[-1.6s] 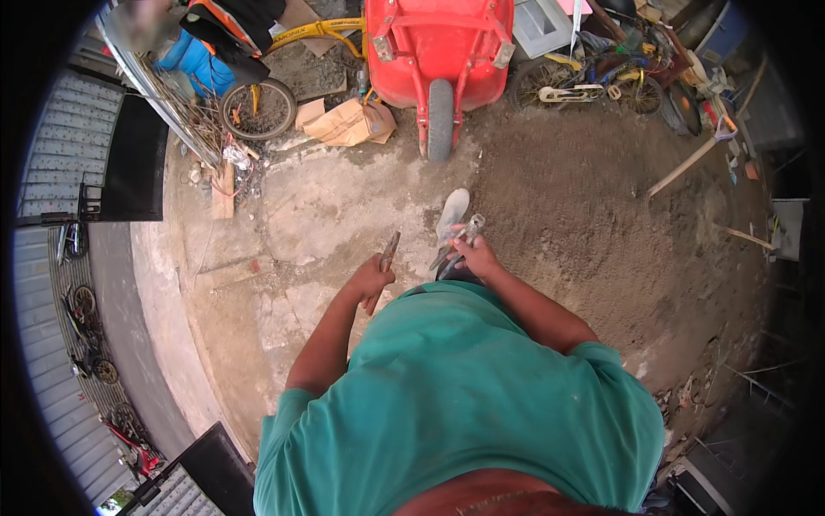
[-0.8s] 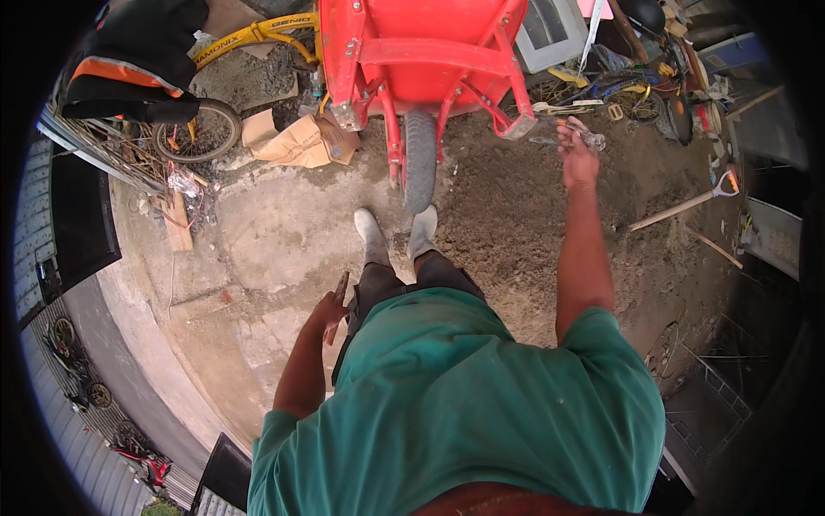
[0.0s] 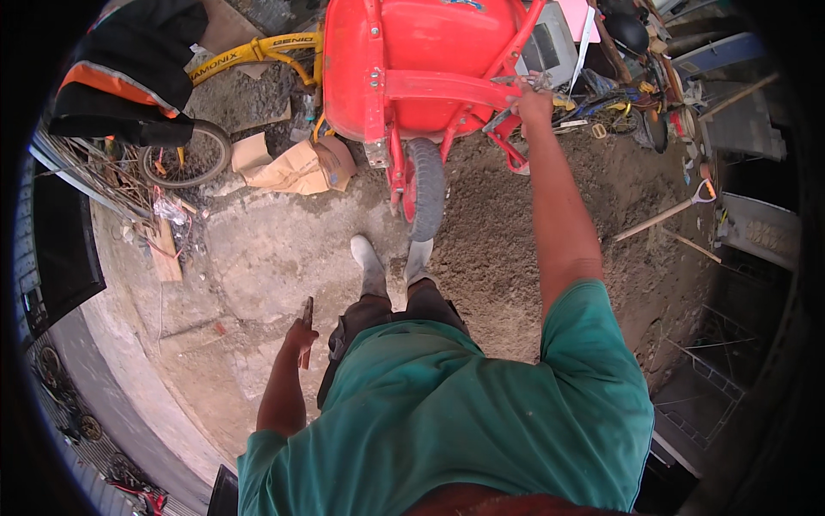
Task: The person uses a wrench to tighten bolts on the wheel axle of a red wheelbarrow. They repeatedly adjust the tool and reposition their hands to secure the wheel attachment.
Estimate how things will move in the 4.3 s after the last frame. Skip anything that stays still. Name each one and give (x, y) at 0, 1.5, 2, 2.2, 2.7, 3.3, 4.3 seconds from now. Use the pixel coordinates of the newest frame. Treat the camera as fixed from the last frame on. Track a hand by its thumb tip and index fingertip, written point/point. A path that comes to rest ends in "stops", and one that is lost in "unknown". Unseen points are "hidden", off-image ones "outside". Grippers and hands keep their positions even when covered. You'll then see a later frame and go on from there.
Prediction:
rusty pliers with brown-orange handles: (307, 328) (346, 254) (376, 235) (407, 232) (458, 230) (441, 199) (440, 199)
grey metal pincers with orange band: (518, 95) (504, 105) stops
left hand: (316, 335)/(303, 327) (356, 262)/(343, 250) (388, 242)/(375, 236) (421, 233)/(407, 232) (458, 238)/(455, 240) (446, 215)/(445, 217) (443, 224)/(441, 224)
right hand: (520, 78)/(527, 73) (503, 102)/(525, 102) (449, 200)/(463, 188) (414, 259)/(418, 248) (468, 241)/(466, 242) (452, 211)/(451, 212) (451, 213)/(450, 212)

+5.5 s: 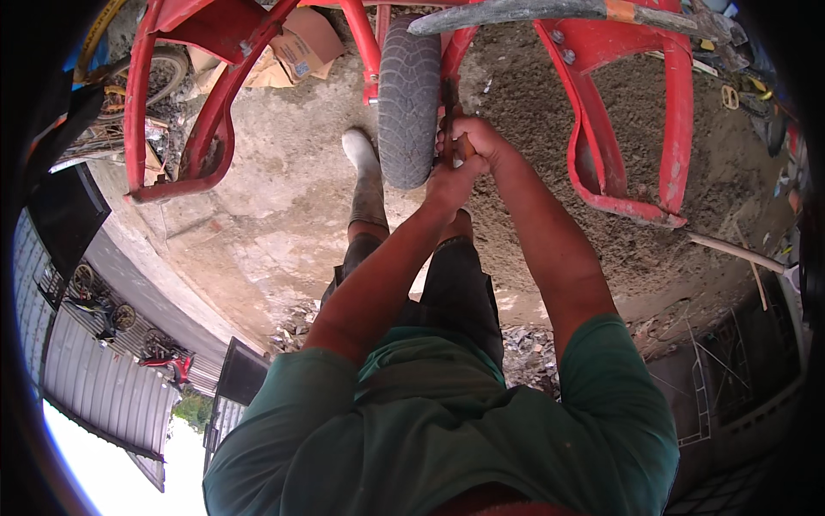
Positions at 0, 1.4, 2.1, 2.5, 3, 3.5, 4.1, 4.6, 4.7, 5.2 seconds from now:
rusty pliers with brown-orange handles: (451, 119) (449, 135) (457, 151) (454, 154) (477, 166) (469, 212) (541, 60) outside outside (653, 44)
grey metal pincers with orange band: (567, 10) (567, 10) (567, 10) (567, 10) (567, 10) outside (106, 180) (307, 266) (316, 256) (359, 239)
left hand: (480, 164)/(461, 147) (455, 145)/(460, 167) (454, 143)/(474, 154) (451, 138)/(476, 148) (480, 210)/(466, 195) (524, 33)/(494, 14) (190, 237)/(211, 250) (310, 299)/(303, 306) (313, 293)/(315, 295) (336, 267)/(328, 292)
right hand: (452, 131)/(438, 117) (439, 119)/(435, 119) (435, 122)/(436, 127) (427, 120)/(429, 128) (468, 170)/(461, 158) (457, 230)/(457, 203) (502, 93)/(556, 60) outside outside (412, 260)/(442, 231)

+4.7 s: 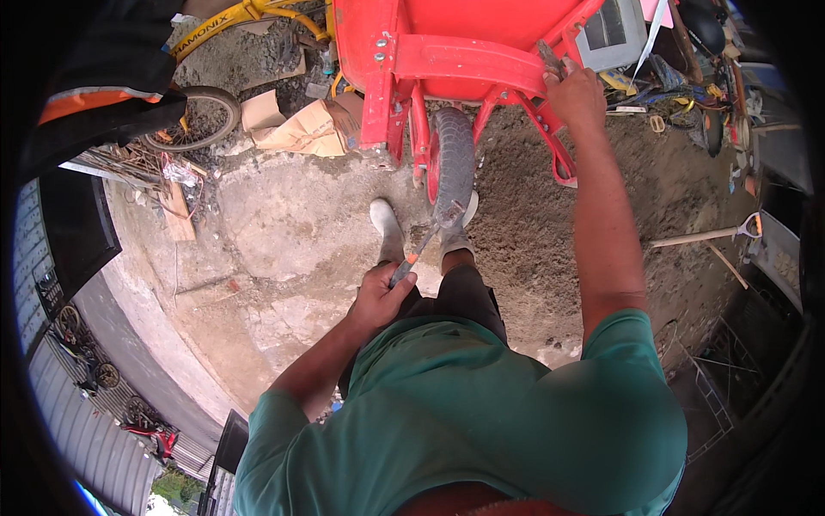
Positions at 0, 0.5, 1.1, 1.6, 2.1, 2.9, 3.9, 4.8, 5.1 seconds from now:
rusty pliers with brown-orange handles: (553, 66) (577, 114) stops
grey metal pincers with orange band: (423, 240) (451, 229) (479, 189) (476, 176) (480, 178) (478, 187) (463, 170) stops
left hand: (410, 276)/(406, 283) (423, 260)/(413, 282) (469, 211)/(473, 229) (469, 202)/(478, 222) (477, 199)/(490, 215) (481, 193)/(485, 208) (467, 180)/(464, 180) (463, 186)/(462, 187) (463, 187)/(463, 189)
right hand: (548, 75)/(569, 61) (484, 237)/(496, 223) (500, 198)/(502, 196) (494, 183)/(498, 181) (490, 184)/(489, 180) (467, 176)/(462, 180) (461, 195)/(459, 197) stops

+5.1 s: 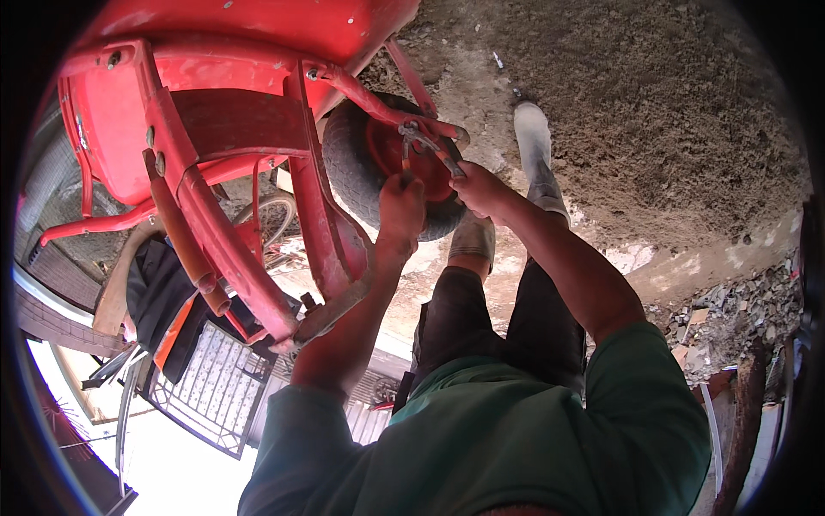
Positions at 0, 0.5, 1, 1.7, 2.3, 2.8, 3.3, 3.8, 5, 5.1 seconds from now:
left hand: (420, 185)/(421, 188) (421, 179)/(407, 174) (424, 208)/(407, 196) (424, 207)/(406, 198) (412, 212)/(400, 203) (399, 208)/(387, 202) (421, 210)/(408, 202) (427, 203)/(409, 186) (423, 220)/(407, 205) (431, 220)/(420, 211)

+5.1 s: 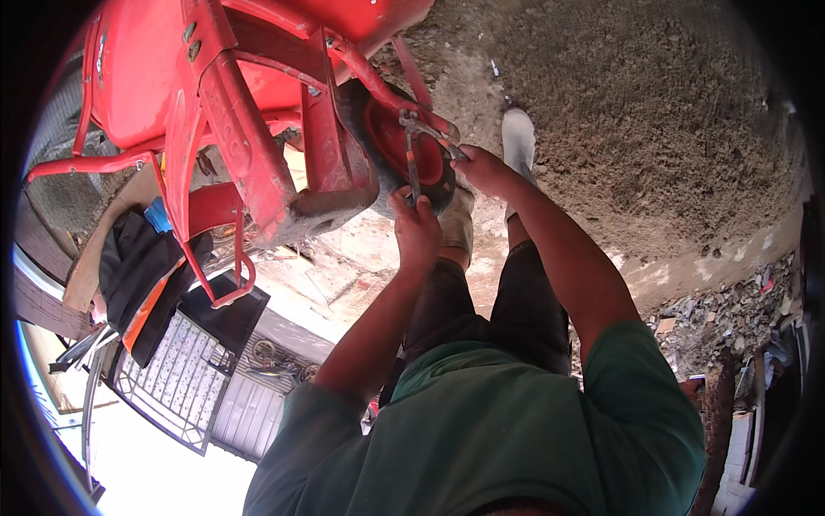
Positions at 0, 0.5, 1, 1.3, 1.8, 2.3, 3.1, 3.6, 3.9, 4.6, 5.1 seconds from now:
grey metal pincers with orange band: (421, 142) (434, 143) (435, 134) (432, 132) (433, 128) (429, 134) (444, 130) (449, 132) (448, 132) (446, 134) (443, 142)
left hand: (423, 200)/(413, 191) (453, 188)/(455, 190) (454, 189)/(464, 185) (449, 191)/(464, 189) (453, 191)/(476, 190) (455, 191)/(478, 198) (471, 183)/(495, 192) (476, 183)/(499, 191) (468, 180)/(492, 181) (480, 174)/(483, 164) (439, 181)/(487, 150)
right hand: (450, 163)/(453, 161) (462, 141)/(471, 141) (467, 141)/(475, 143) (466, 136)/(475, 137) (459, 134)/(473, 131) (448, 140)/(455, 141) (450, 144)/(455, 135) (456, 149)/(457, 137) (457, 152)/(457, 142) (448, 147)/(449, 139) (442, 149)/(442, 131)

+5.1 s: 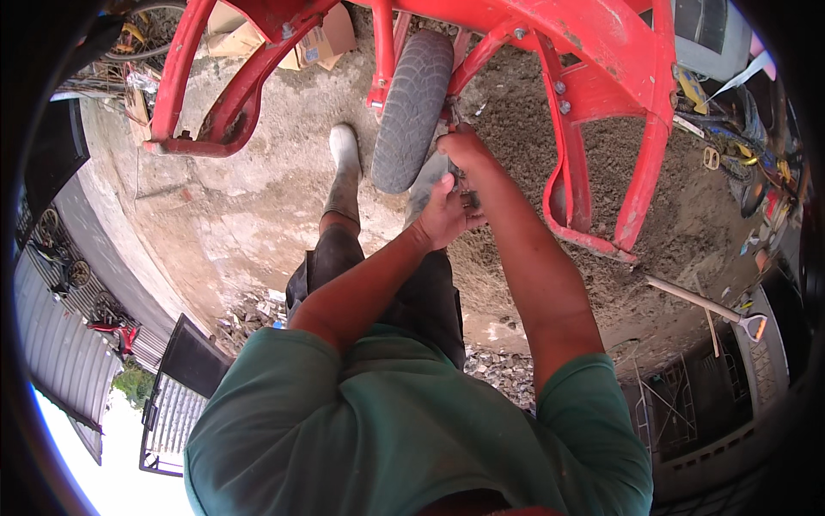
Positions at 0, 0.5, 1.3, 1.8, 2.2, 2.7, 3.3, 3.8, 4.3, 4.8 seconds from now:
left hand: (447, 176)/(481, 179) (459, 187)/(454, 188) (450, 196)/(451, 191) (440, 193)/(439, 189) (452, 191)/(447, 189) (444, 187)/(442, 188) (457, 186)/(456, 187) (459, 188)/(457, 187) (453, 190)/(451, 187) (425, 173)/(465, 183)
right hand: (445, 147)/(447, 131) (469, 154)/(454, 136) (469, 149)/(460, 139) (459, 135)/(451, 136) (462, 135)/(456, 131) (471, 118)/(464, 107) (447, 149)/(448, 125) (451, 147)/(452, 125) (446, 147)/(448, 124) (440, 147)/(467, 127)

